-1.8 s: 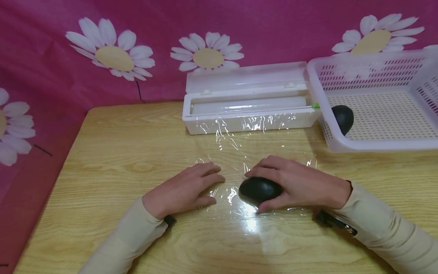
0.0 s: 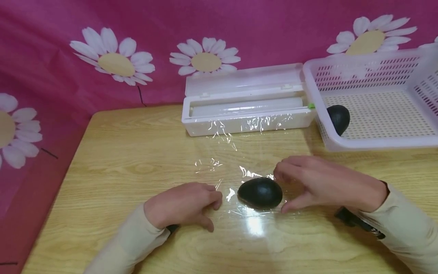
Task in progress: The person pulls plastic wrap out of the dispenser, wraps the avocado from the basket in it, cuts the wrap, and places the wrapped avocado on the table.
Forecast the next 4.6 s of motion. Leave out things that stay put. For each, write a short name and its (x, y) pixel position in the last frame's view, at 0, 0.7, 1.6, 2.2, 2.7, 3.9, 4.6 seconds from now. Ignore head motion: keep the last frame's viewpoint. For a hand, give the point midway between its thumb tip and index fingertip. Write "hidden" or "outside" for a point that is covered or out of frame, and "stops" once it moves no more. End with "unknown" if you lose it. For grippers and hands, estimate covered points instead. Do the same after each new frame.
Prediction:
clear plastic wrap sheet: (251, 170) (251, 170) (252, 170) (253, 171) (252, 171) (256, 164) (257, 162)
left hand: (214, 217) (209, 221) (209, 220) (210, 220) (209, 221) (221, 199) (240, 178)
right hand: (278, 195) (301, 219) (300, 209) (306, 203) (307, 204) (300, 193) (285, 177)

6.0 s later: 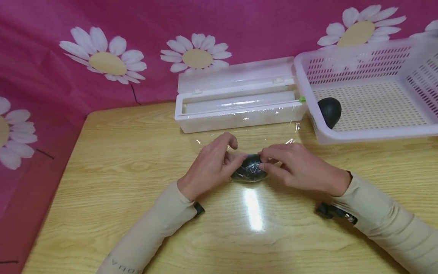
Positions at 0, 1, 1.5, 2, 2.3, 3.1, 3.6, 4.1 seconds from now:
dark avocado: (249, 168) (249, 161) (248, 157) (247, 152) (246, 150) (246, 144) (243, 139) (244, 139)
clear plastic wrap sheet: (247, 151) (247, 146) (246, 144) (245, 142) (246, 141) (245, 138) stops
left hand: (243, 154) (256, 160) (251, 156) (250, 151) (249, 146) (239, 146) (236, 140) (235, 142)
right hand: (265, 167) (257, 150) (258, 142) (251, 153) (253, 149) (253, 143) (252, 139) (253, 138)

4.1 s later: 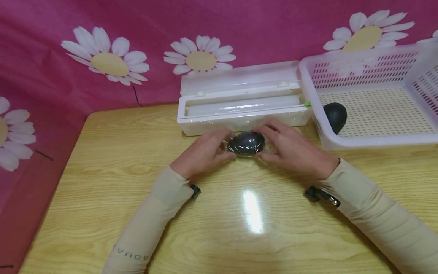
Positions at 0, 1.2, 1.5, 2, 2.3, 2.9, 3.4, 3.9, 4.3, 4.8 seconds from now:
left hand: (238, 146) (237, 147) (237, 146) (219, 127) (202, 116) (192, 111) (191, 114) (190, 120) stops
right hand: (256, 143) (254, 146) (253, 146) (263, 138) (271, 131) (294, 109) (303, 103) (303, 105) (308, 104) (304, 104)

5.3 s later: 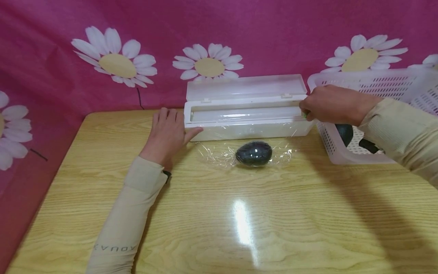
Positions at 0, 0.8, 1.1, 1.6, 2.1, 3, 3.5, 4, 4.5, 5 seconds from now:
green slide cutter: (305, 113) (301, 115) (298, 116) (294, 116) (290, 116) (284, 116) (282, 117) (252, 120) (249, 119) (237, 119)
right hand: (306, 120) (300, 120) (298, 120) (295, 120) (291, 121) (286, 121) (285, 121) (260, 122) (256, 121) (247, 118)

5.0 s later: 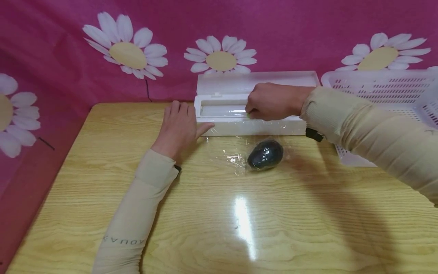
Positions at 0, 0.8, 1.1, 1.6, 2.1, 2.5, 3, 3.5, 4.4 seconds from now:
dark avocado: (266, 155) (266, 155) (266, 155) (266, 155) (266, 155) (266, 155) (266, 155) (266, 155) (286, 184)
clear plastic wrap sheet: (250, 149) (250, 149) (250, 149) (250, 149) (250, 149) (250, 149) (250, 149) (250, 149) (291, 166)
green slide cutter: (248, 115) hidden hidden hidden hidden hidden (200, 116) stops
left hand: (205, 124) (205, 123) (205, 123) (204, 123) (204, 123) (202, 121) (203, 121) (210, 121) (257, 167)
right hand: (258, 115) (236, 116) (231, 117) (221, 118) (207, 118) (197, 127) (211, 117) (240, 133) (284, 164)

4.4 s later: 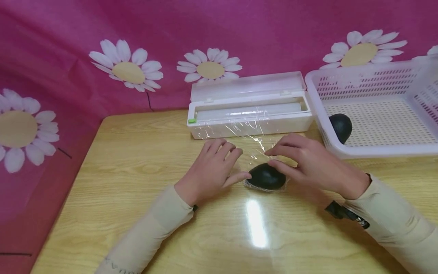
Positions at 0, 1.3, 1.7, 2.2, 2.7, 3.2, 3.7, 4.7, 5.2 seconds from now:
left hand: (246, 163) (266, 176) (266, 175) (264, 171) (264, 171) (264, 173) (264, 171) (265, 171) (267, 169)
right hand: (268, 159) (273, 173) (273, 171) (275, 170) (274, 172) (274, 175) (276, 174) (285, 165) (289, 158)

